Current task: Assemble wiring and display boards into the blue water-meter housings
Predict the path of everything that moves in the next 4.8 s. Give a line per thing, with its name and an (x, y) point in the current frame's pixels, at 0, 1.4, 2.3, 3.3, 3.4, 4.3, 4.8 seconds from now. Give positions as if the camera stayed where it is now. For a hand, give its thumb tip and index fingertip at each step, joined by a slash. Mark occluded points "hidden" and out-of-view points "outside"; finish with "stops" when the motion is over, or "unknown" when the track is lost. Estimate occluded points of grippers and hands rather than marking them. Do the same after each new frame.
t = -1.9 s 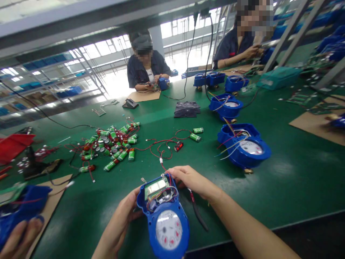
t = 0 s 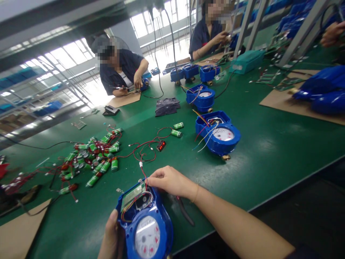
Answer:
left hand: (123, 203)/(126, 216) (121, 203)/(136, 199) (123, 204)/(131, 206) (122, 204)/(134, 199) (121, 204)/(134, 200) (121, 203)/(135, 198) (121, 204)/(136, 195)

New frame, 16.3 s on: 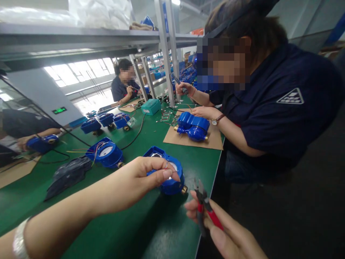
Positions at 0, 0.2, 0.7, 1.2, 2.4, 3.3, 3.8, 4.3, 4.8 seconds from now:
red and grey wire cutters: hidden (192, 205) (191, 202) (189, 203) (202, 196) (205, 169) (192, 204) (189, 202) (187, 202)
blue and white meter wires: (172, 171) (172, 172) (172, 173) (170, 172) (171, 177) (174, 181) (169, 177) (166, 181) (165, 180)
left hand: (176, 171)/(179, 182) (176, 172)/(178, 187) (178, 172)/(180, 189) (172, 175)/(177, 190) (173, 173)/(175, 192) (174, 180)/(168, 194) (174, 178)/(178, 192) (174, 180)/(180, 194) (171, 180)/(178, 192)

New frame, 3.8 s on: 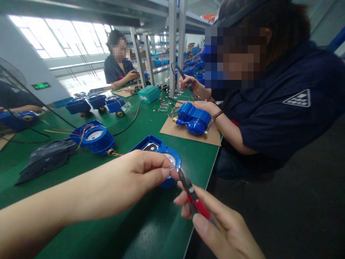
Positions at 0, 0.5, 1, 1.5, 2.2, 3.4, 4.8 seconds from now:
red and grey wire cutters: (194, 200) (191, 198) (189, 198) (187, 198) (187, 194) (190, 197) (188, 196)
left hand: (178, 171)/(181, 187) (178, 173)/(184, 189) (174, 172)/(180, 186) (172, 173)/(178, 188) (171, 170)/(176, 184) (174, 172)/(171, 184) (174, 171)/(174, 184)
right hand: (191, 208)/(179, 185) (189, 207)/(175, 188) (187, 206)/(175, 206) (185, 205)/(175, 207) (185, 202)/(177, 210) (187, 207)/(175, 202) (187, 205)/(177, 208)

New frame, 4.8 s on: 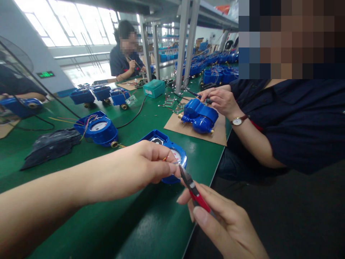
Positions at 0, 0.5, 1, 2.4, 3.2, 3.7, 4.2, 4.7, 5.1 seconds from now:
red and grey wire cutters: (195, 195) (194, 195) (194, 194) (224, 200) (196, 205) (196, 203) (210, 201) (195, 208) (190, 205)
blue and white meter wires: (175, 164) (174, 164) (175, 163) (160, 204) stops
yellow meter wire: hidden hidden hidden (165, 192) (167, 192) (163, 189) (177, 189) (175, 177) (175, 173)
left hand: (182, 168)/(181, 181) (183, 167)/(179, 180) (183, 164)/(181, 179) (154, 174)/(162, 165) (163, 185)/(169, 186) (164, 187)/(168, 188) (172, 185)/(169, 191) (172, 171)/(175, 182) (174, 170)/(175, 180)
right hand: (193, 204)/(182, 206) (191, 201)/(181, 208) (191, 200)/(181, 211) (218, 206)/(207, 185) (200, 211)/(179, 194) (200, 207)/(182, 193) (212, 205)/(191, 189) (194, 218)/(183, 192) (190, 215)/(179, 187)

